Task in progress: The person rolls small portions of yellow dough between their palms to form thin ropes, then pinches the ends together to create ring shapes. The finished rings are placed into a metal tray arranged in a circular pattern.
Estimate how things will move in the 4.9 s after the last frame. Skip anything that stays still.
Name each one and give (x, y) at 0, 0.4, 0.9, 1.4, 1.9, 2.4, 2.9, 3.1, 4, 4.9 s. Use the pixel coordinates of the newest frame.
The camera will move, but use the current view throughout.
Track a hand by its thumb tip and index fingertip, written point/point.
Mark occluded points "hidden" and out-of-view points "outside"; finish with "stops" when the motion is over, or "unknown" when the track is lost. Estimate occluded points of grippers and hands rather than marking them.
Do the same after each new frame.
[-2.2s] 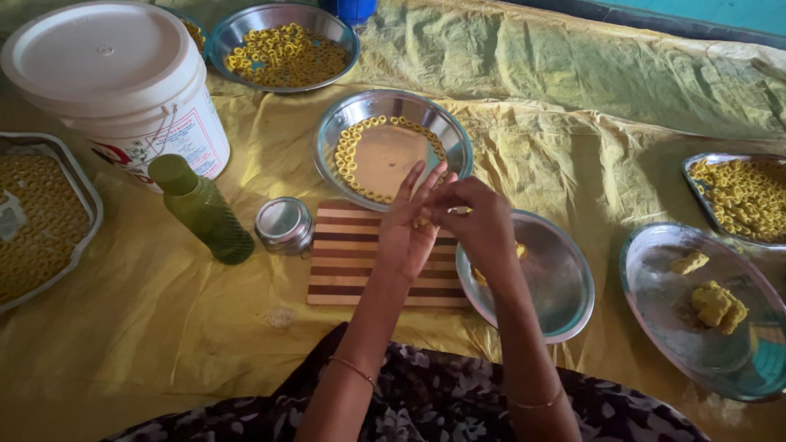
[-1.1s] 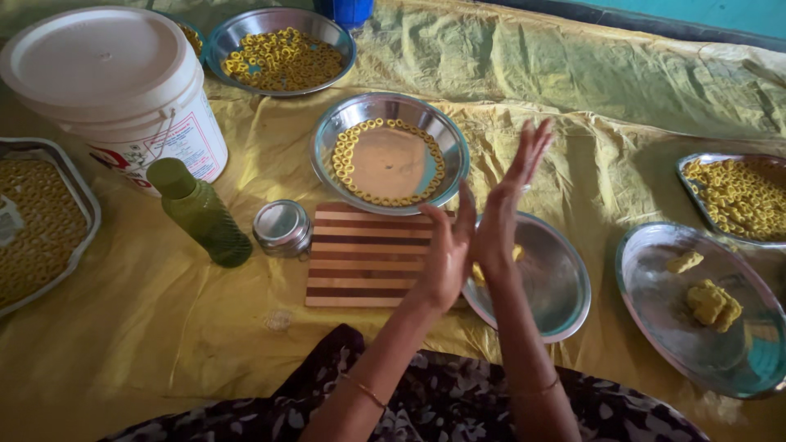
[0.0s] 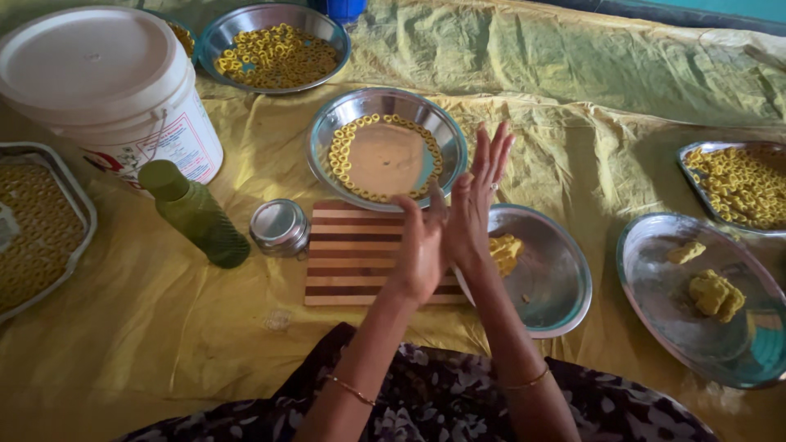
small yellow dough piece: hidden hidden (435, 242) (430, 248) (424, 254) (392, 254) hidden hidden (402, 247) (440, 256)
left hand: (392, 205)/(431, 188) (417, 213)/(434, 179) (385, 208)/(447, 186) (382, 205)/(417, 172) (388, 210)/(446, 186) (364, 209)/(422, 183) (396, 208)/(442, 177) (391, 216)/(428, 170) (399, 206)/(436, 191) (398, 203)/(464, 186)
right hand: (447, 172)/(478, 121) (377, 213)/(393, 164) (455, 177)/(480, 149) (389, 208)/(418, 171) (446, 181)/(483, 146) (398, 201)/(431, 160) (404, 196)/(429, 153) (376, 215)/(395, 167) (401, 202)/(420, 176) (469, 170)/(484, 138)

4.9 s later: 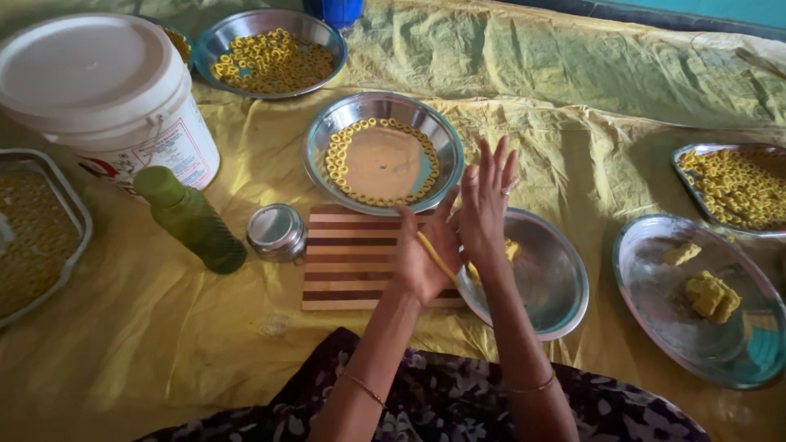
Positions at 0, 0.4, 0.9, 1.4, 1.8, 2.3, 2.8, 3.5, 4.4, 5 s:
small yellow dough piece: (436, 257) (438, 253) (440, 249) (442, 245) (441, 246) (438, 248) (426, 247) (435, 257) (425, 245) (434, 252)
left hand: (394, 204)/(460, 187) (374, 214)/(413, 183) (390, 212)/(422, 186) (398, 208)/(457, 187) (375, 209)/(410, 183) (388, 216)/(450, 198) (378, 218)/(424, 195) (388, 206)/(454, 187) (391, 214)/(439, 202) (388, 209)/(445, 189)
right hand: (464, 171)/(480, 139) (354, 232)/(375, 188) (397, 208)/(412, 170) (440, 189)/(462, 150) (361, 233)/(372, 195) (470, 174)/(493, 148) (433, 190)/(466, 156) (460, 177)/(481, 147) (413, 197)/(438, 158) (445, 190)/(458, 160)

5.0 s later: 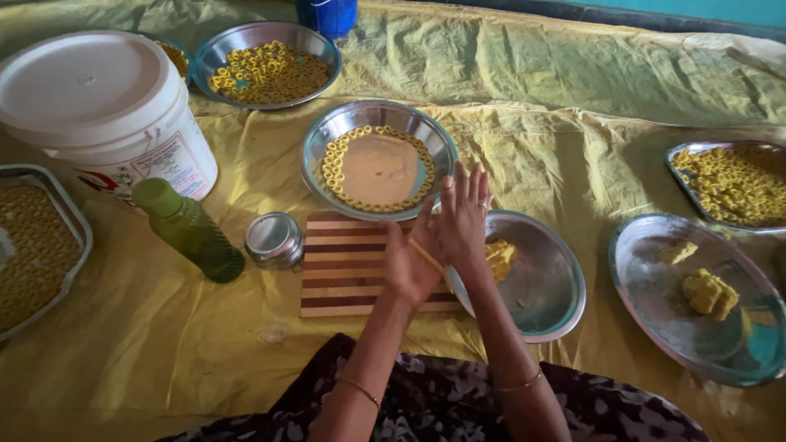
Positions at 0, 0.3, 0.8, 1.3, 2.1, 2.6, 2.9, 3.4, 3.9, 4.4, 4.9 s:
small yellow dough piece: (427, 257) (429, 250) (432, 237) (374, 215) (434, 208) (431, 203) (425, 202) (423, 216) (427, 214) stops
left hand: (380, 215)/(436, 194) (413, 227)/(406, 199) (371, 206)/(427, 174) (328, 186)/(357, 150) (417, 230)/(425, 227) (412, 228)/(415, 220) (406, 217)/(406, 209) (411, 213)/(410, 207) (426, 215)/(419, 204) (423, 215)/(412, 186) (426, 217)/(422, 210)
right hand: (437, 194)/(450, 164) (367, 230)/(378, 204) (470, 174)/(475, 157) (389, 228)/(391, 207) (448, 197)/(445, 184) (450, 198)/(446, 183) (449, 200)/(447, 189) (433, 217)/(438, 206) (435, 215)/(444, 207) stops

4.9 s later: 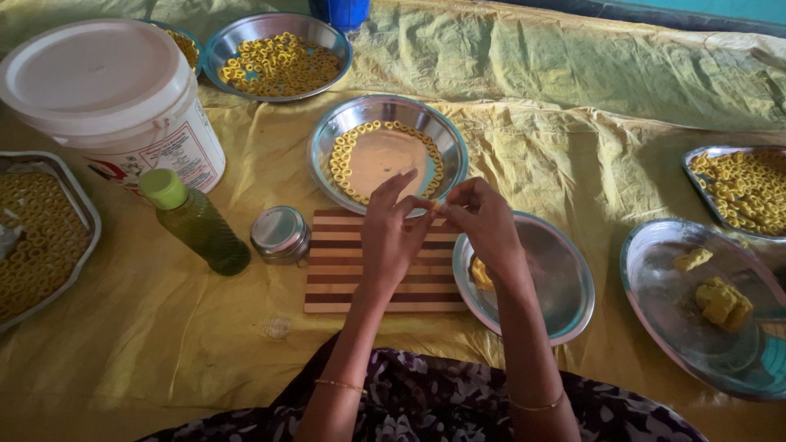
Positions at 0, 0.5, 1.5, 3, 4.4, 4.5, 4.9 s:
small yellow dough piece: (437, 207) (426, 202) (418, 202) (349, 159) (347, 162) hidden hidden
small yellow dough scrap: hidden (452, 206) (452, 206) (414, 257) (414, 256) (413, 254) hidden
left hand: (432, 212)/(428, 205) (425, 205)/(428, 195) (415, 208)/(418, 200) (350, 160)/(349, 157) (341, 162)/(351, 155) (343, 158)/(355, 150) (350, 67)/(359, 65)
right hand: (444, 206)/(451, 199) (457, 196)/(462, 187) (456, 196)/(461, 189) (409, 259)/(415, 251) (409, 258)/(415, 254) (410, 256)/(417, 249) (391, 238)/(396, 231)

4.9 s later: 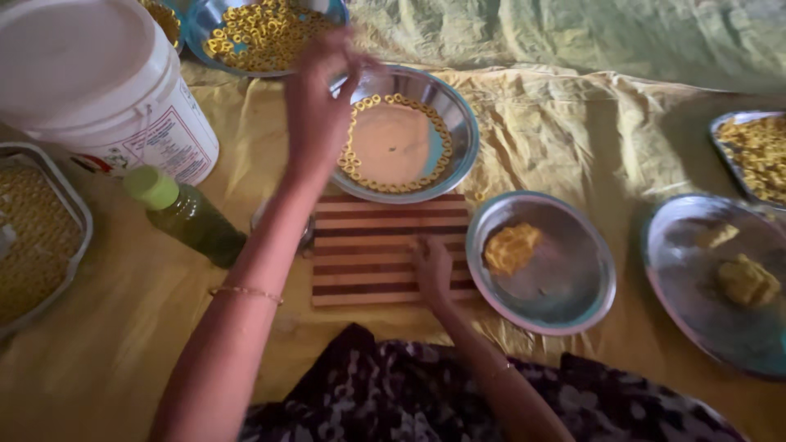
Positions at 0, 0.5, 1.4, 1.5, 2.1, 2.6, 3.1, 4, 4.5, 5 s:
left hand: (359, 65)/(370, 62) (269, 156)/(271, 137) (317, 176)/(319, 163) (315, 176)/(316, 162) (369, 186)/(411, 173) (350, 190)/(378, 163) (363, 230)/(401, 168) (394, 225)/(418, 187) (363, 217)/(420, 190) (357, 225)/(424, 195)
right hand: (415, 246)/(420, 237) (494, 226)/(497, 222) (500, 239)/(512, 240) (511, 239)/(527, 239) (390, 243)/(389, 227) (399, 231)/(406, 205) (384, 235)/(420, 167) (365, 245)/(394, 183) (393, 208)/(411, 172) (408, 205)/(441, 166)

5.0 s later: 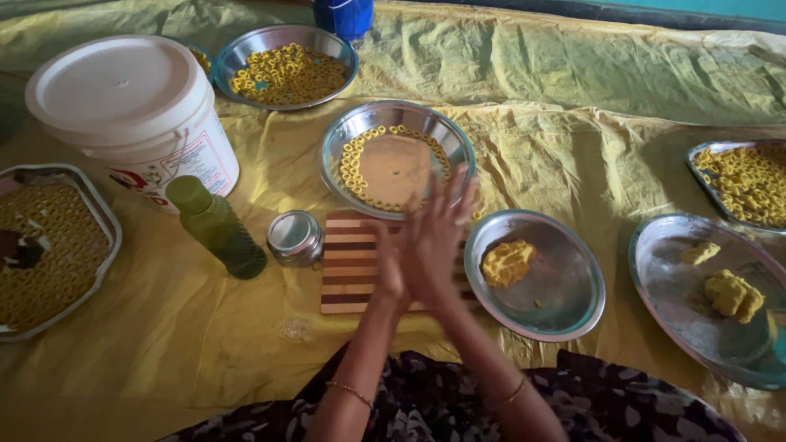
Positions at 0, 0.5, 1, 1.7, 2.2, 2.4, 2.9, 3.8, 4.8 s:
left hand: (364, 223)/(421, 201) (363, 227)/(414, 204) (358, 233)/(417, 210) (471, 247)/(445, 194) (393, 212)/(422, 189) (390, 211)/(429, 194) (382, 222)/(424, 189) (299, 205)/(333, 161) (395, 218)/(422, 197)
right hand: (409, 204)/(438, 170) (381, 221)/(423, 185) (397, 217)/(417, 179) (390, 215)/(414, 178) (377, 225)/(397, 184) (382, 215)/(412, 172) (395, 214)/(404, 186) (411, 231)/(410, 224) (385, 231)/(394, 173)

